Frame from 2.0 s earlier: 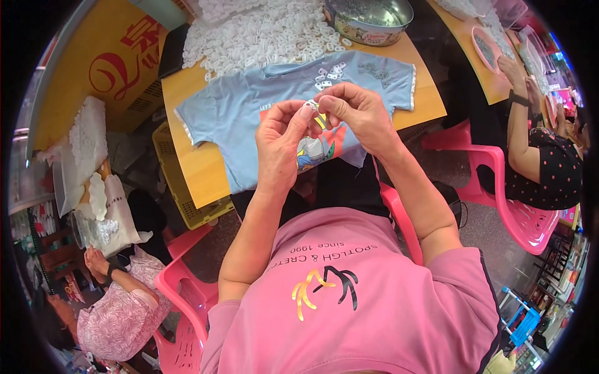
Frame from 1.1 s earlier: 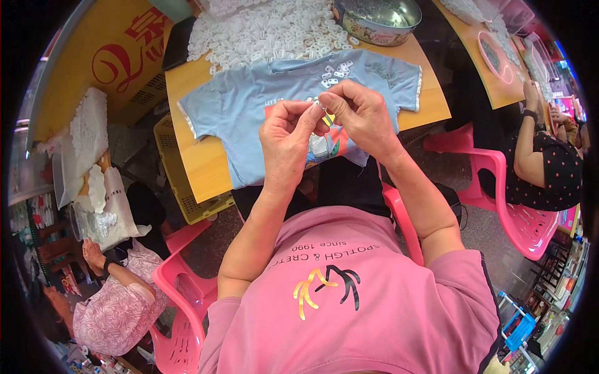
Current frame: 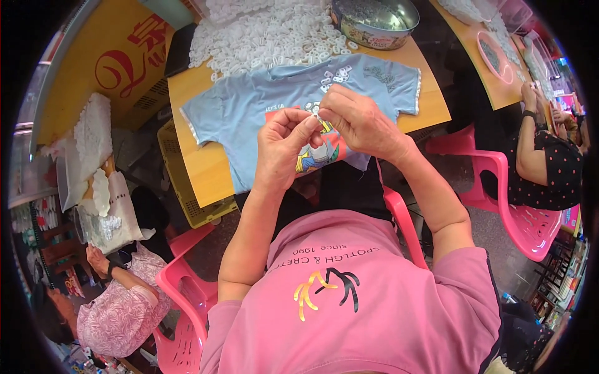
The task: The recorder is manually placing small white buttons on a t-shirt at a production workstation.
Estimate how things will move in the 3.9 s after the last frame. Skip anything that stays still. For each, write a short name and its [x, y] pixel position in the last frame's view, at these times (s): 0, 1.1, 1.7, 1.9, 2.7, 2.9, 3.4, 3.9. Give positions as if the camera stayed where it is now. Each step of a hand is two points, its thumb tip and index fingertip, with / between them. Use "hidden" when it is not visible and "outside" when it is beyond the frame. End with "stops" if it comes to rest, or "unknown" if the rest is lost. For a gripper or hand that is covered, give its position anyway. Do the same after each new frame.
small white plastic clip piece: [315, 111] [314, 110] [308, 107] [307, 108] [295, 106] stops
small white plastic ring piece: hidden hidden hidden hidden [312, 68] [312, 84] [309, 93] [309, 99]
left hand: [312, 118]/[311, 118] [313, 112]/[310, 112] [307, 114]/[306, 114] [303, 113]/[302, 111] [294, 109]/[295, 109] [292, 105]/[293, 103] stops
right hand: [324, 113]/[329, 111] [323, 108]/[328, 108] [315, 110]/[320, 110] [316, 74]/[318, 75] [315, 65]/[311, 63] [320, 80]/[313, 78] [321, 93]/[317, 93] [315, 103]/[309, 95]

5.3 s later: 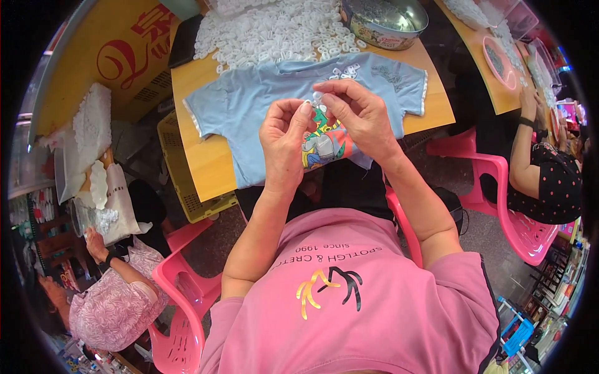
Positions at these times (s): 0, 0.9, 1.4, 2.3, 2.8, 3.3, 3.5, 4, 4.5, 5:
small white plastic clip piece: [308, 103] [306, 101] [307, 102] [303, 100] [297, 116] [265, 137] [262, 137] [157, 180] hidden hidden
small white plastic ring piece: [317, 96] [315, 93] [315, 93] [304, 98] [298, 115] hidden hidden hidden hidden hidden
small white plastic clip piece: hidden hidden hidden hidden hidden hidden hidden hidden [341, 89] [341, 119]
left hand: [306, 105]/[304, 105] [302, 104]/[302, 103] [304, 105]/[303, 105] [301, 106]/[300, 106] [293, 121]/[312, 103] [266, 146]/[285, 132] [263, 141]/[276, 127] [162, 176]/[151, 173] [204, 155]/[196, 144] [335, 129]/[337, 116]
right hand: [328, 98]/[318, 88] [326, 91]/[313, 86] [324, 94]/[313, 87] [313, 103]/[304, 93] [310, 113]/[305, 82] [277, 137]/[277, 103] [272, 138]/[270, 104] [350, 90]/[354, 85] [344, 96]/[347, 88] [351, 111]/[345, 114]

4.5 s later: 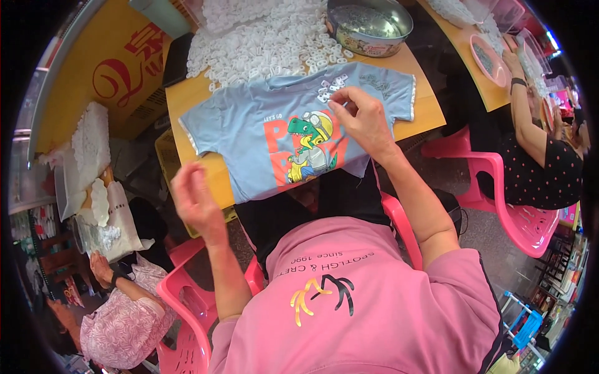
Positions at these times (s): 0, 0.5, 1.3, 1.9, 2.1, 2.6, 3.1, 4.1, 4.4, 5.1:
small white plastic clip piece: [329, 101] [330, 131] [326, 122] [325, 122] [324, 120] [320, 120] [314, 112] stops
left hand: [201, 173]/[192, 163] [325, 141]/[326, 128] [324, 125]/[324, 124] [323, 125]/[324, 123] [322, 124]/[322, 123] [317, 122]/[317, 119] [309, 115]/[312, 113] [303, 116]/[305, 113] stops
right hand: [333, 107]/[335, 99] [340, 122]/[334, 126] [367, 84]/[368, 81] [361, 79]/[365, 76] [364, 81]/[368, 78] [344, 103]/[345, 98] [346, 101]/[343, 96] [359, 92]/[358, 88] [349, 100]/[353, 95] [354, 101]/[359, 98]

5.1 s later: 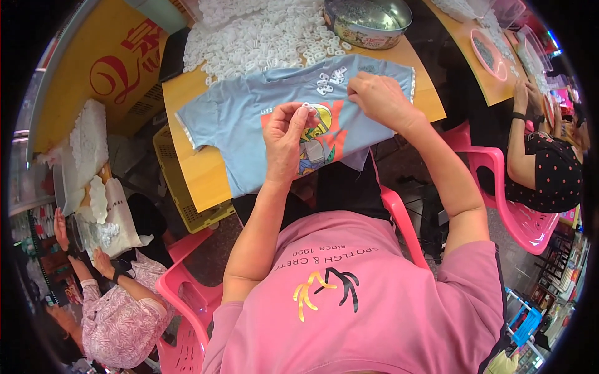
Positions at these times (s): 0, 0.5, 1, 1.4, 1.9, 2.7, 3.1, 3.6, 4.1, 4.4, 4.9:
small white plastic clip piece: [308, 107] [308, 104] [318, 104] [319, 104] [315, 104] [307, 111] [313, 124] [320, 133] [318, 130] [307, 120] [297, 116]
left hand: [302, 108]/[305, 106] [304, 107]/[307, 105] [315, 106]/[316, 105] [316, 108]/[316, 107] [314, 108]/[314, 107] [300, 115]/[302, 113] [310, 125]/[310, 126] [318, 135]/[318, 135] [317, 133]/[318, 134] [306, 124]/[308, 124] [294, 118]/[296, 118]
right hand: [353, 94]/[358, 91] [345, 93]/[340, 88] [331, 96]/[326, 98] [326, 100]/[324, 102] [323, 97]/[321, 100] [320, 106]/[316, 103] [327, 125]/[328, 120] [330, 135]/[338, 130] [324, 134]/[330, 132] [316, 124]/[322, 123] [310, 61]/[312, 56]

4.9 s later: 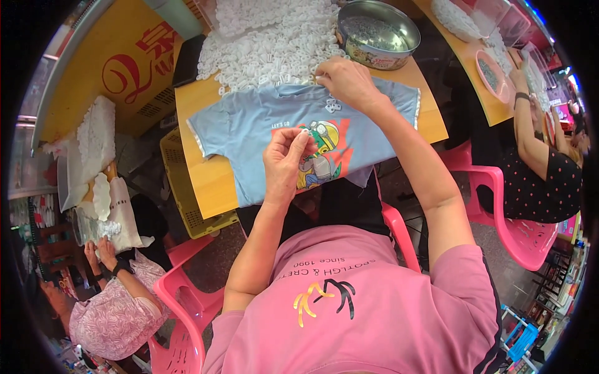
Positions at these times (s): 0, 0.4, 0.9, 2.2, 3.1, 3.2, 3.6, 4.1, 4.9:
small white plastic clip piece: [306, 132] [303, 129] [312, 129] [321, 130] [317, 127] [317, 127] [316, 126] [321, 126] [280, 162]
small white plastic ring piece: [315, 78] [318, 85] [322, 111] [328, 125] [326, 118] [326, 120] [321, 123] [322, 125] hidden
left hand: [303, 133]/[305, 133] [301, 130]/[303, 129] [306, 133]/[309, 127] [319, 135]/[318, 130] [317, 131]/[317, 131] [317, 131]/[317, 131] [316, 130]/[316, 131] [317, 136]/[316, 133] [282, 170]/[299, 153]
right hand: [321, 78]/[323, 73] [324, 86]/[318, 83] [330, 114]/[323, 110] [337, 120]/[326, 114] [336, 123]/[331, 112] [335, 125]/[330, 113] [330, 130]/[327, 118] [330, 131]/[327, 119] [292, 163]/[292, 114]

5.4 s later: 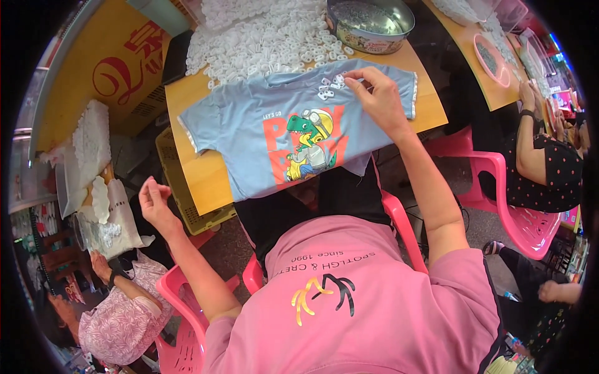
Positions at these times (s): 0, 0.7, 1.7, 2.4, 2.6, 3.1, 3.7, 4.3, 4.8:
small white plastic clip piece: hidden hidden [325, 101] [318, 118] [322, 119] [327, 124] stops
left hand: [153, 184]/[153, 177] [162, 191]/[157, 186] [324, 114]/[321, 107] [315, 121]/[313, 118] [321, 123]/[320, 120] [323, 125]/[322, 123] unknown
right hand: [348, 82]/[348, 76] [329, 82]/[335, 77] [333, 102]/[324, 97] [328, 120]/[324, 114] [330, 120]/[326, 115] [372, 81]/[373, 77] [365, 84]/[369, 80] [373, 79]/[370, 73] [371, 79]/[363, 73]

